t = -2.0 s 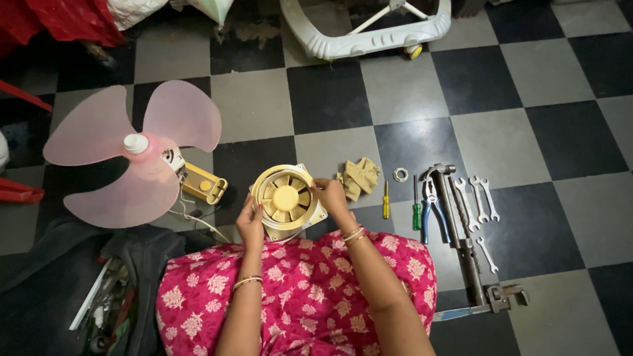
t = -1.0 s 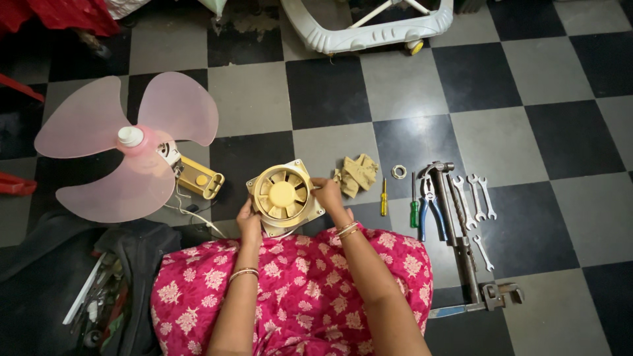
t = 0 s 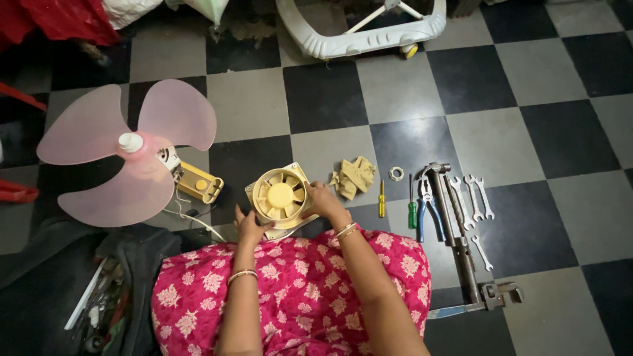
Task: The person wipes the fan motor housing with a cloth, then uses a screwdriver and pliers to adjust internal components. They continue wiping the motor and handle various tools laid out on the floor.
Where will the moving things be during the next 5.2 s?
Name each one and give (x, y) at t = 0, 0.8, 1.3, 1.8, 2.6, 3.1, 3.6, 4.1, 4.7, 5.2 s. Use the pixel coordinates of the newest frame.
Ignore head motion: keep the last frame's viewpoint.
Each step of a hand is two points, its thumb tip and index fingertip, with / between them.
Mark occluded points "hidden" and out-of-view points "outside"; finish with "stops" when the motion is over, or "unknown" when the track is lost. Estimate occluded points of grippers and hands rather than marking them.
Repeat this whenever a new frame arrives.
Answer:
cream square fan motor housing: (282, 199) (282, 199) (279, 201) (280, 199) (273, 184) (273, 218) (277, 222) (283, 230) (279, 221) (284, 225)
crumpled khaki cloth: (353, 177) (353, 177) (353, 177) (353, 177) (298, 191) (268, 227) (273, 220) (304, 212) (254, 224) (271, 210)
left hand: (275, 223)/(257, 209) (274, 230)/(255, 209) (274, 232)/(258, 208) (242, 202)/(237, 195) (264, 223)/(270, 222) (258, 230)/(262, 225) (258, 225)/(255, 208) (274, 232)/(275, 220) (266, 229)/(268, 223) (268, 225)/(271, 223)
right hand: (304, 219)/(306, 183) (305, 220)/(301, 183) (305, 214)/(302, 181) (310, 172)/(316, 157) (302, 204)/(311, 179) (271, 235)/(269, 225) (280, 227)/(273, 216) (324, 205)/(321, 186) (253, 232)/(249, 213) (274, 212)/(264, 195)

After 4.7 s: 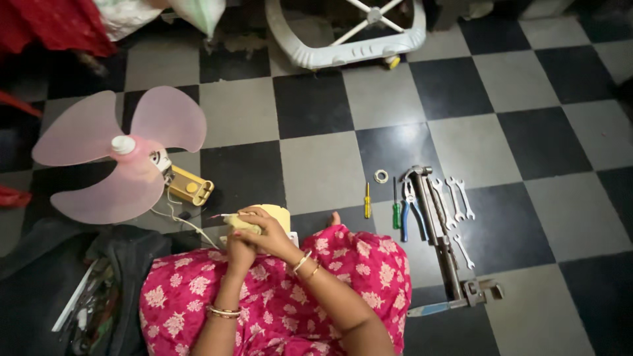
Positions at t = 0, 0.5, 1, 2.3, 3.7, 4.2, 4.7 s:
crumpled khaki cloth: (242, 225) (259, 212) (313, 203) (267, 224) (256, 231) (262, 216) (282, 207)
left hand: (255, 232)/(257, 227) (257, 228)/(260, 226) (252, 222)/(252, 212) (265, 244)/(258, 224) (250, 221)/(249, 217) (250, 222)/(253, 207) (266, 231)/(272, 226)
right hand: (241, 234)/(238, 216) (262, 215)/(253, 198) (329, 193)/(340, 181) (278, 240)/(277, 204) (259, 248)/(253, 217) (262, 222)/(263, 209) (281, 209)/(279, 200)

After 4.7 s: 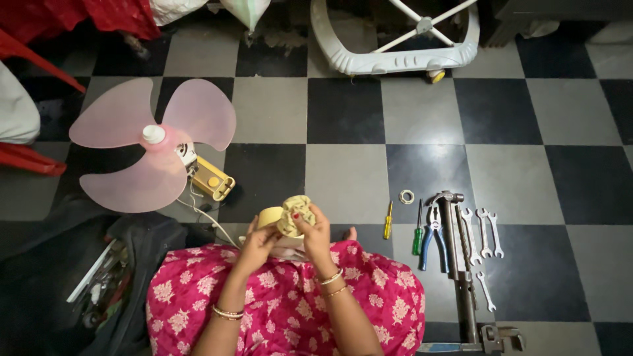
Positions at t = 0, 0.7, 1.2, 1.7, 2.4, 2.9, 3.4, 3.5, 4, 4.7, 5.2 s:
cream square fan motor housing: (276, 229) (278, 233) (283, 234) (288, 234) (278, 232) (278, 229) (283, 228) (279, 228) (281, 225) (276, 202) (277, 203)
crumpled khaki cloth: (295, 215) (288, 211) (315, 212) (268, 214) (277, 215) (299, 236) (262, 235) (282, 236) (294, 234) (282, 234) (301, 234)
left hand: (277, 235)/(284, 231) (276, 235)/(280, 226) (280, 234)/(286, 228) (272, 234)/(276, 227) (271, 227)/(274, 212) (249, 214)/(253, 217) (241, 212)/(248, 209) (239, 212)/(247, 208) (250, 218)/(255, 221) (252, 219)/(264, 216) (251, 220)/(260, 218)
right hand: (294, 216)/(293, 207) (287, 221)/(295, 194) (323, 208)/(324, 196) (270, 222)/(274, 198) (287, 224)/(287, 209) (294, 244)/(291, 235) (267, 244)/(263, 234) (279, 249)/(283, 237) (294, 238)/(291, 228) (280, 235)/(279, 225) (295, 239)/(293, 238)

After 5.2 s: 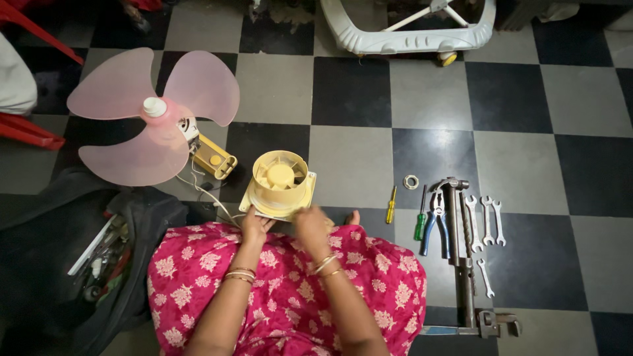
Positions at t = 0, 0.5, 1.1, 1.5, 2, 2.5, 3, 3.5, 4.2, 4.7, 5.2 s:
cream square fan motor housing: (280, 185) (292, 197) (292, 201) (291, 201) (291, 201) (287, 202) stops
crumpled khaki cloth: (304, 217) (323, 218) (362, 205) (349, 197) stops
green-handled screwdriver: (421, 216) (421, 216) (421, 216) (422, 202) (420, 209) (302, 199) (303, 202) (303, 205) (302, 197) (280, 214) (300, 218)
left hand: (253, 202)/(263, 200) (266, 206)/(268, 204) (265, 200)/(251, 192) (270, 203)/(268, 193) (267, 200)/(267, 191) (266, 201)/(266, 191) (262, 202)/(264, 193) (264, 202)/(269, 193) (264, 202)/(269, 193) (267, 200)/(271, 191) (263, 203)/(264, 192)
right hand: (298, 222)/(296, 221) (316, 199)/(335, 185) (333, 185)/(342, 185) (416, 214)/(416, 214) (420, 213)/(427, 217) (299, 200)/(306, 190) (298, 202)/(306, 194) (299, 203)/(306, 197) (298, 194)/(304, 187) (277, 209)/(283, 201) (292, 219)/(302, 219)

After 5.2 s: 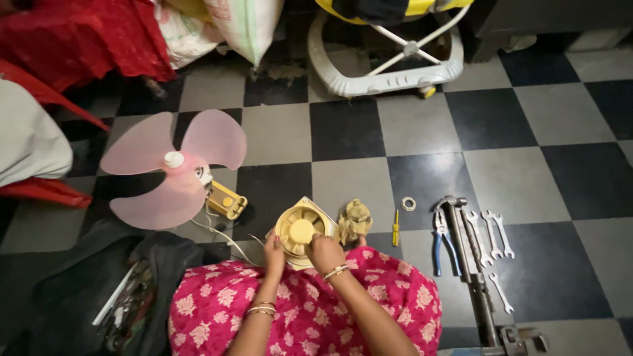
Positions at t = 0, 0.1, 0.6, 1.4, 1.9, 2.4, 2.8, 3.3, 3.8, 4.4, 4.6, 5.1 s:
green-handled screwdriver: (314, 239) (319, 234) (319, 222) (298, 226) (312, 234) (328, 200) (315, 198) (310, 200) (311, 200) (379, 215) (386, 207) (383, 214)
steel ring spanner: hidden hidden hidden hidden hidden hidden hidden (133, 277) (127, 287) (287, 263) (309, 268) (305, 268)
left hand: (278, 233)/(278, 224) (278, 236)/(276, 225) (280, 240)/(277, 225) (281, 234)/(280, 221) (279, 230)/(280, 219) (224, 317)/(220, 286) (131, 281)/(133, 277) (140, 287)/(138, 288) (116, 307)/(112, 307) (289, 262)/(292, 263) (309, 266)/(312, 268) (302, 268)/(306, 265)
right hand: (307, 245)/(317, 245) (312, 238)/(323, 237) (315, 226)/(325, 224) (294, 231)/(299, 222) (306, 237)/(310, 236) (345, 209)/(344, 207) (322, 216)/(327, 206) (321, 217)/(324, 211) (327, 216)/(329, 208) (390, 226)/(395, 218) (393, 216)/(398, 210) (312, 267)/(303, 258)

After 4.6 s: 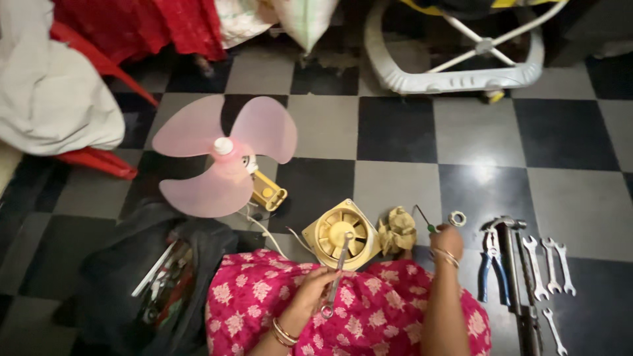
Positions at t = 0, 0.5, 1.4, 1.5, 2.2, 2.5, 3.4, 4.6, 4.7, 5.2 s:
steel ring spanner: (337, 275) (333, 274) (382, 247) (379, 248) (356, 250) (348, 252) (364, 249) (369, 259) (380, 254) (503, 300)
left hand: (338, 273)/(341, 276) (330, 273)/(334, 271) (319, 243)/(314, 231) stops
right hand: (432, 233)/(438, 227) (341, 274)/(333, 264) (371, 241)/(372, 237) (367, 242)/(369, 236) (348, 245)/(353, 256) (341, 247)/(346, 255) (352, 247)/(357, 248) (369, 255)/(361, 249) (380, 253)/(371, 249) (501, 302)/(505, 286)

